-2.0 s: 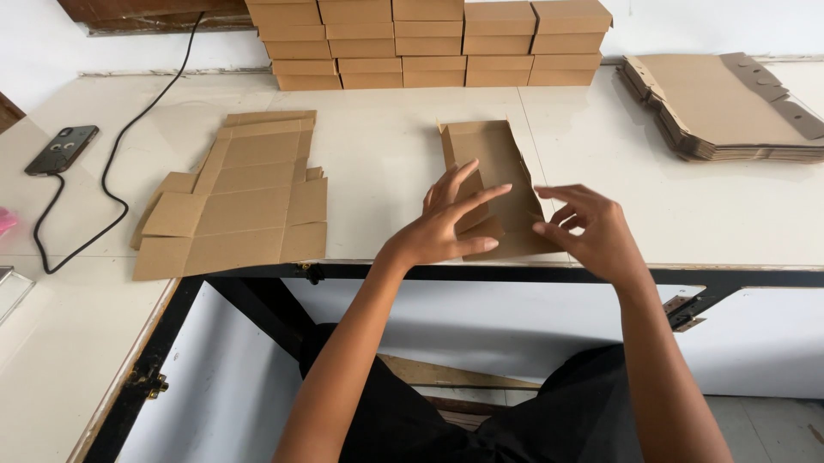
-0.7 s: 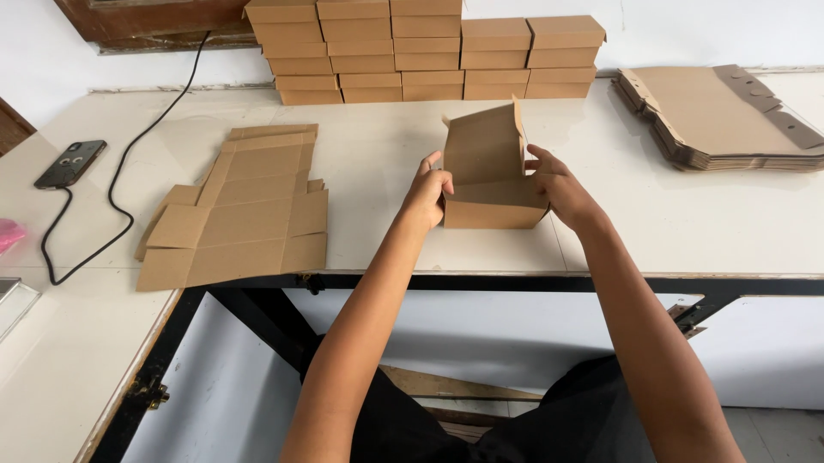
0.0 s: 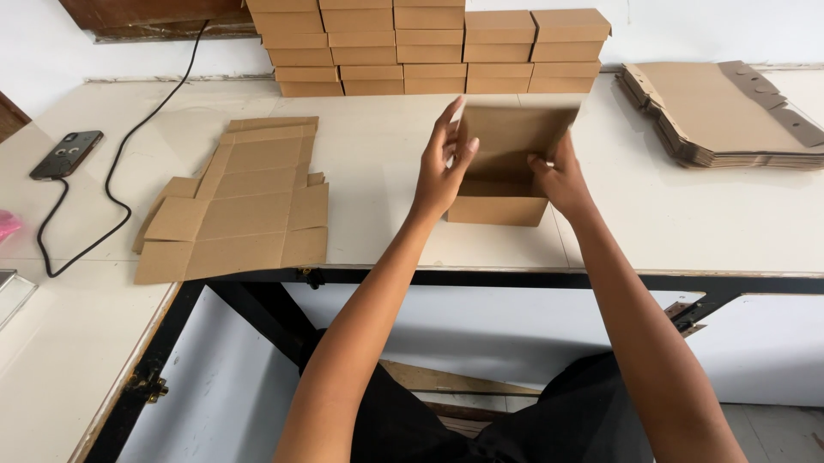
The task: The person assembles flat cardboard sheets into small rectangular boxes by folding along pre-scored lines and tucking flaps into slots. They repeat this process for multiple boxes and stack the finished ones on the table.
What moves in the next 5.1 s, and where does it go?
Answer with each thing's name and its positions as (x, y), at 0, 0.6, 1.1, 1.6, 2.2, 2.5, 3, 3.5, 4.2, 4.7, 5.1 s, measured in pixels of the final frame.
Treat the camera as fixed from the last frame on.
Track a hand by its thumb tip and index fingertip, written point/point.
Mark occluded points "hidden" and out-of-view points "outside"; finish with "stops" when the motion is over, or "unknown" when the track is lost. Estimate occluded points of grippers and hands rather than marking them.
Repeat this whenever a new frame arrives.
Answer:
brown cardboard box with hinged lid: (505, 167) (499, 162) (498, 171) (496, 168) (496, 171) (497, 170) (497, 170) (494, 168) (485, 170) (475, 163) (475, 159)
left hand: (474, 139)/(457, 98) (466, 131)/(456, 83) (464, 138)/(477, 113) (462, 147)/(474, 114) (448, 142)/(476, 130) (448, 147)/(474, 140) (458, 146)/(468, 125) (454, 130)/(463, 105) (441, 133)/(450, 114) (428, 120)/(439, 102) (435, 117)/(427, 109)
right hand: (534, 155)/(545, 110) (546, 137)/(572, 90) (547, 139)/(553, 110) (546, 135)/(556, 117) (541, 138)/(547, 140) (546, 145)/(552, 150) (531, 149)/(540, 120) (528, 165)/(533, 153) (536, 158)/(540, 181) (523, 152)/(518, 169) (528, 152)/(524, 171)

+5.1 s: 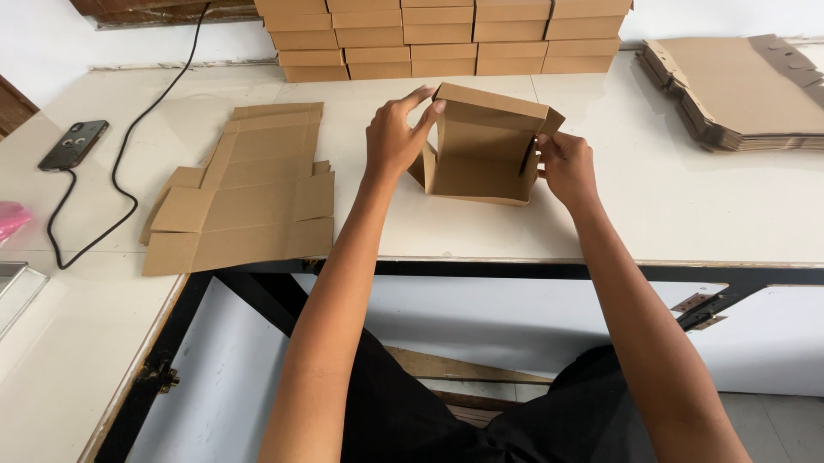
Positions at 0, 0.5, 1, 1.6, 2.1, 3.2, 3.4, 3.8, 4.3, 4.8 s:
brown cardboard box with hinged lid: (484, 145) (484, 143) (485, 144) (492, 176) (493, 177) (491, 173) (490, 173) (491, 174) (494, 180) (491, 182)
left hand: (442, 102)/(434, 93) (435, 94)/(430, 139) (434, 99)/(432, 137) (437, 186)/(446, 132) (454, 202)/(451, 141) (450, 179)/(450, 138) (443, 174)/(450, 137) (434, 169)/(442, 131) (439, 217)/(448, 147) (461, 205)/(463, 160)
right hand: (541, 137)/(536, 157) (535, 138)/(528, 155) (539, 140)/(537, 162) (535, 155)/(533, 174) (544, 171)/(527, 140) (550, 157)/(545, 132) (554, 160)/(549, 138) (551, 177)/(549, 149) (553, 196)/(546, 167) (555, 196)/(546, 167)

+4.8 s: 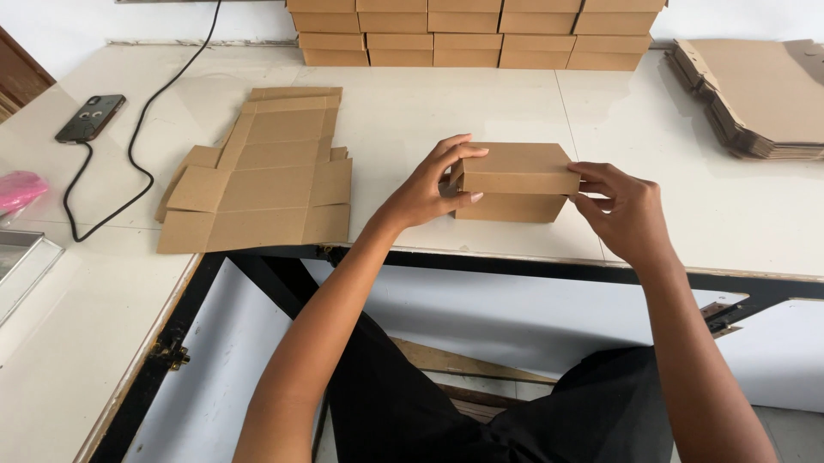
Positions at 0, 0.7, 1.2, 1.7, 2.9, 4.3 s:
brown cardboard box with hinged lid: (512, 179) (513, 179) (511, 179) (512, 176) (512, 164) (544, 108)
left hand: (481, 201)/(485, 155) (481, 197)/(476, 132) (471, 198)/(481, 146) (479, 204)/(473, 143) (464, 185)/(455, 161) (499, 108)/(507, 99)
right hand: (578, 196)/(572, 166) (563, 205)/(569, 181) (559, 203)/(564, 183) (562, 202)/(564, 183) (565, 190)/(579, 159) (582, 140)/(581, 114)

